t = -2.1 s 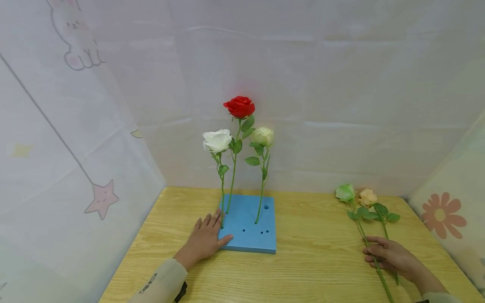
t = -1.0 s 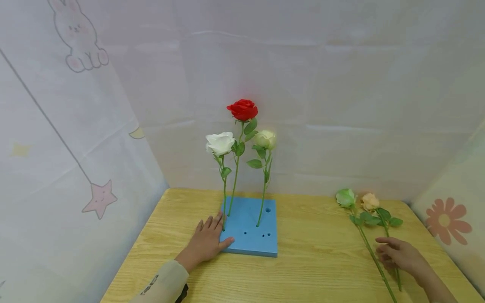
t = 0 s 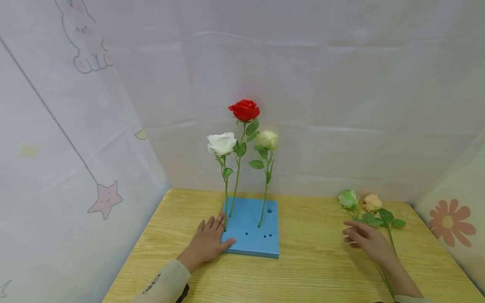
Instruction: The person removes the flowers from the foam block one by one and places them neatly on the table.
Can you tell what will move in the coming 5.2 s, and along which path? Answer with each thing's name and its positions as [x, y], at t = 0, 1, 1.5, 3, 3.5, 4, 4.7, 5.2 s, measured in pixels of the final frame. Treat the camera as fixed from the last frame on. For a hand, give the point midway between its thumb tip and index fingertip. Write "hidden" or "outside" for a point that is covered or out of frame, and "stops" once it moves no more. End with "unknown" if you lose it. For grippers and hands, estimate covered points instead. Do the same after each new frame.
right hand: [339, 226] [311, 216] [296, 211] [271, 202] [266, 200] [262, 198] [256, 198] [255, 197]

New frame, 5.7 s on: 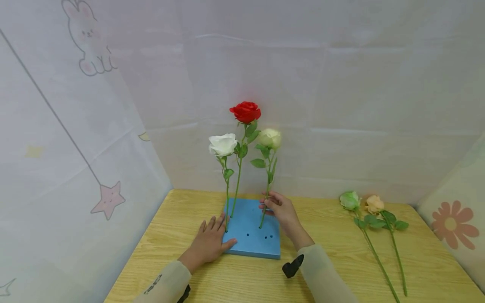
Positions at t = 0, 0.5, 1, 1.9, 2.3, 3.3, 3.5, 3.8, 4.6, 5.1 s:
pale yellow artificial rose: [270, 172] [272, 169] [277, 170] [295, 177] [301, 183] [320, 199] [326, 202] [334, 205] [346, 213] [350, 221]
right hand: [257, 196] [259, 194] [265, 196] [283, 205] [291, 210] [311, 226] [317, 229] [325, 232] [338, 236] [344, 242]

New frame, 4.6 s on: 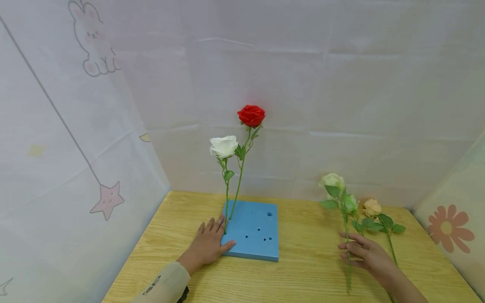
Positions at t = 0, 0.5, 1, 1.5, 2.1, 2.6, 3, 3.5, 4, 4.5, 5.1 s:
pale yellow artificial rose: [344, 215] [348, 223] [348, 228] [346, 231] stops
right hand: [336, 238] [342, 244] [342, 248] [340, 249] [343, 250] [347, 251] [350, 248] [342, 239] [328, 234] [316, 230] [302, 224]

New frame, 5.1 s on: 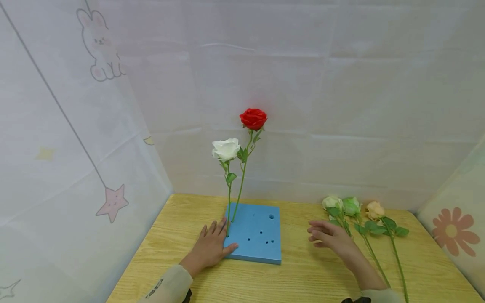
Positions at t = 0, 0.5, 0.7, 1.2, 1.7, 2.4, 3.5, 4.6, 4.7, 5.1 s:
right hand: [305, 227] [293, 222] [289, 220] [278, 217] [269, 214] [256, 212] [238, 206] [226, 203] [225, 202] [222, 202]

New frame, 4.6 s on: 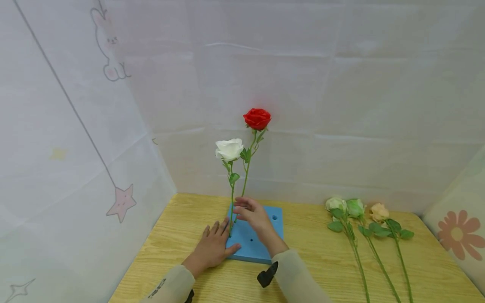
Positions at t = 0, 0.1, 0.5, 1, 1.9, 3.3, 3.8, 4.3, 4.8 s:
white artificial rose: [232, 182] [232, 182] [232, 182] [232, 182] [232, 180] [240, 175] [249, 178] [262, 181] [276, 182]
right hand: [229, 203] [228, 203] [225, 202] [223, 202] [222, 202] [228, 198] [237, 202] [249, 205] [263, 208]

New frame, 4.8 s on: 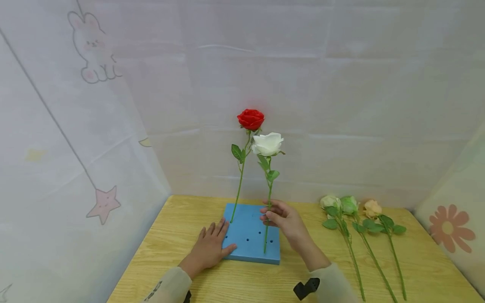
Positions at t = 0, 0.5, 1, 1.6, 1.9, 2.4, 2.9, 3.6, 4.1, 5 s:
white artificial rose: [271, 182] [280, 184] [288, 187] [300, 193] [305, 198] [312, 205] [314, 212] [320, 220] [321, 224] [323, 229]
right hand: [258, 207] [269, 209] [277, 209] [288, 215] [294, 219] [301, 225] [305, 230] [312, 234] [314, 236] [316, 241]

